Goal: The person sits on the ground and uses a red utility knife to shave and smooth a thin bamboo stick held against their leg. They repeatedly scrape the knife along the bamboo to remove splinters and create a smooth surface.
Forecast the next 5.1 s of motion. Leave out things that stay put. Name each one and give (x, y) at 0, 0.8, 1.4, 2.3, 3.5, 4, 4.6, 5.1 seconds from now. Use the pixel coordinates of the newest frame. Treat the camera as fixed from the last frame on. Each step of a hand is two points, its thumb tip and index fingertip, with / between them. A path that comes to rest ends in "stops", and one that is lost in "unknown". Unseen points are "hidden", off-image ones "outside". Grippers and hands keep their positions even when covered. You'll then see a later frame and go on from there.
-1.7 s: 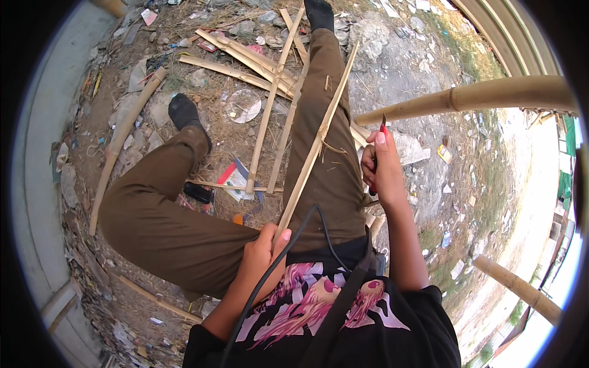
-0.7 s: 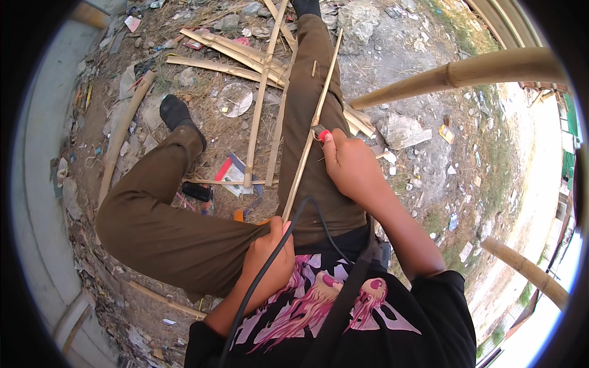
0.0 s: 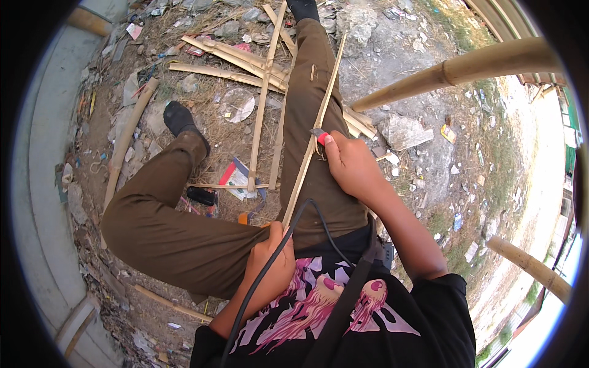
red utility knife: (325, 139) (331, 159) (325, 140) (338, 142) (380, 104) (326, 132) (370, 115) (334, 140)
right hand: (326, 139)/(333, 150) (338, 150)/(339, 164) (327, 140)/(336, 151) (320, 146)/(337, 144) (355, 106)/(377, 75) (315, 130)/(332, 135) (351, 107)/(363, 118) (338, 142)/(345, 149)

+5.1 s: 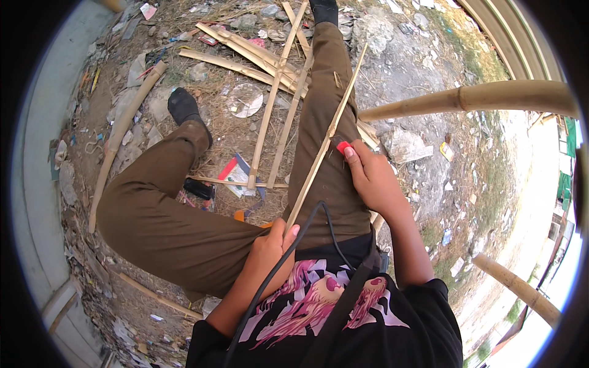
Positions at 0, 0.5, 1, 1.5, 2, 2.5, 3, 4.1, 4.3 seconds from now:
thin bamboo strip: (327, 142) (326, 142) (326, 141) (324, 143) (332, 142) (329, 141) (331, 140) (311, 133) (311, 132)
red utility knife: (345, 148) (342, 148) (341, 145) (338, 147) (350, 149) (339, 150) (357, 143) (360, 132) (353, 149)
right hand: (349, 151)/(354, 158) (343, 152)/(352, 158) (343, 148)/(353, 156) (338, 151)/(349, 161) (355, 148)/(355, 159) (339, 154)/(349, 163) (355, 148)/(351, 153) (367, 128)/(352, 137) (350, 138)/(341, 143)

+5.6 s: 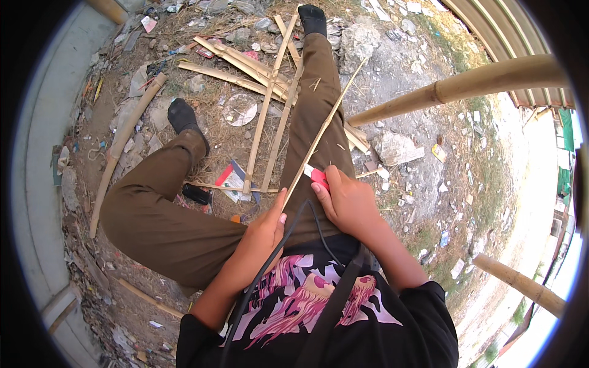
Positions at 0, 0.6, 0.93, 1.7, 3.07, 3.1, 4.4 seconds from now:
thin bamboo strip: (318, 141) (309, 147) (308, 152) (315, 153) (303, 169) (300, 170) (304, 165)
red utility knife: (319, 178) (303, 199) (301, 196) (323, 159) (321, 151) (319, 153) (332, 145)
left hand: (283, 219)/(284, 191) (285, 213)/(286, 204) (273, 234)/(269, 207) (285, 227)/(284, 213) (252, 270)/(252, 254) (250, 273)/(250, 257) (255, 262)/(256, 245)
right hand: (314, 186)/(330, 183) (302, 206)/(321, 201) (300, 203)/(319, 198) (320, 164)/(337, 167) (313, 157)/(330, 160) (312, 157)/(330, 160) (313, 155)/(314, 147)

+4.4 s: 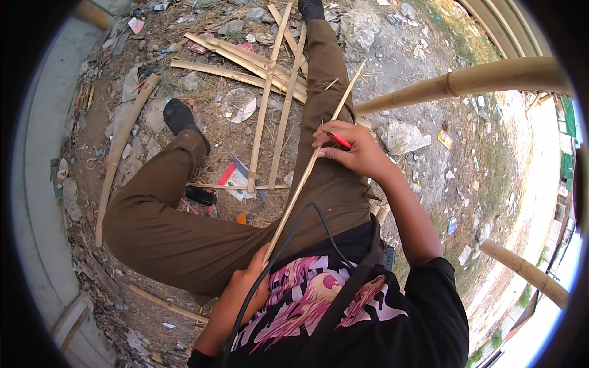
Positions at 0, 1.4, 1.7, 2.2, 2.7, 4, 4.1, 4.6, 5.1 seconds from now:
thin bamboo strip: (311, 164) (277, 144) (280, 140) (252, 139) (217, 114) (306, 185) (310, 185) (307, 180) (301, 181)
red utility knife: (340, 141) (316, 127) (325, 127) (317, 156) (259, 122) (338, 130) (338, 147) (322, 181) (312, 178)
left hand: (266, 266)/(265, 248) (253, 243)/(279, 243) (251, 246)/(279, 243) (236, 231)/(273, 237) (232, 197)/(234, 173) (308, 186)/(310, 199) (311, 188)/(313, 200) (303, 184)/(315, 190) (297, 187)/(307, 194)
right hand: (321, 153)/(321, 144) (285, 127)/(289, 137) (293, 124)/(294, 137) (284, 154)/(283, 149) (216, 146)/(223, 136) (338, 147)/(338, 128) (340, 158)/(342, 147) (322, 189)/(335, 187) (313, 185)/(327, 181)

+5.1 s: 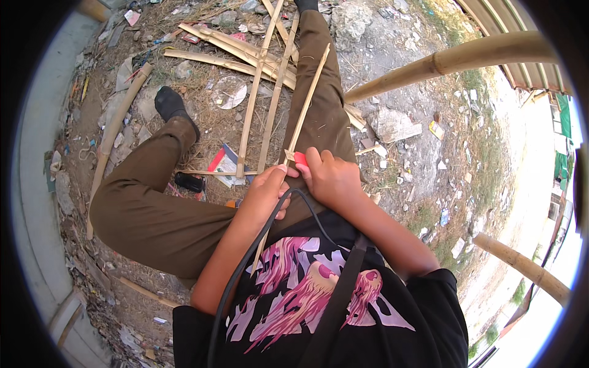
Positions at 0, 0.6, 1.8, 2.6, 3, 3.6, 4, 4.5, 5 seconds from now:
thin bamboo strip: (288, 161) (295, 165) (295, 167) (278, 189) (281, 190) (278, 190) stops
red utility knife: (300, 159) (322, 163) (318, 153) (323, 133) (333, 138) (339, 118) (300, 146) (344, 106) (323, 115)
left hand: (284, 166)/(295, 175) (293, 170)/(304, 176) (291, 177)/(301, 184) (247, 258)/(261, 261) (247, 256)/(259, 263) (246, 251)/(259, 261) stops
right hand: (301, 167)/(315, 162) (321, 169)/(329, 175) (311, 157)/(324, 160) (314, 130)/(325, 138) (334, 121)/(331, 143) (325, 122)/(328, 108) (310, 142)/(302, 127) (343, 103)/(337, 112) (326, 110)/(326, 122)

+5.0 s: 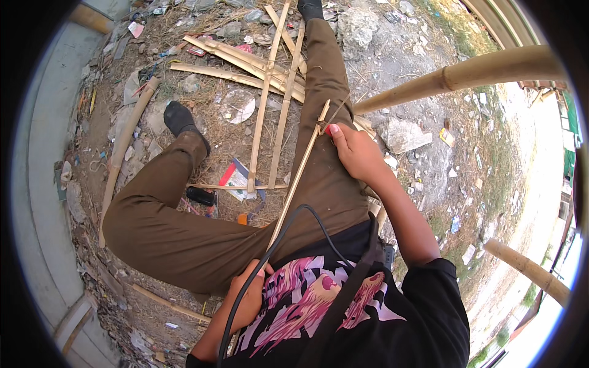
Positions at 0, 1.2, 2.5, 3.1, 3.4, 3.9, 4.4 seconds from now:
thin bamboo strip: (284, 207) (288, 205) (315, 193) (300, 145) (299, 142) (305, 149) (299, 151)
red utility knife: (331, 132) (338, 141) (369, 148) (381, 94) (377, 74) (386, 76) (343, 88)
left hand: (260, 269)/(270, 277) (262, 268)/(269, 275) (268, 264)/(274, 266) (271, 219)/(276, 218) (273, 216)/(283, 221) (276, 220)/(285, 229) (276, 215)/(284, 224)
right hand: (334, 127)/(335, 138) (339, 131)/(345, 155) (370, 124)/(371, 156) (350, 84)/(351, 85) (365, 72)/(364, 67) (373, 73)/(372, 75) (345, 90)/(350, 99)

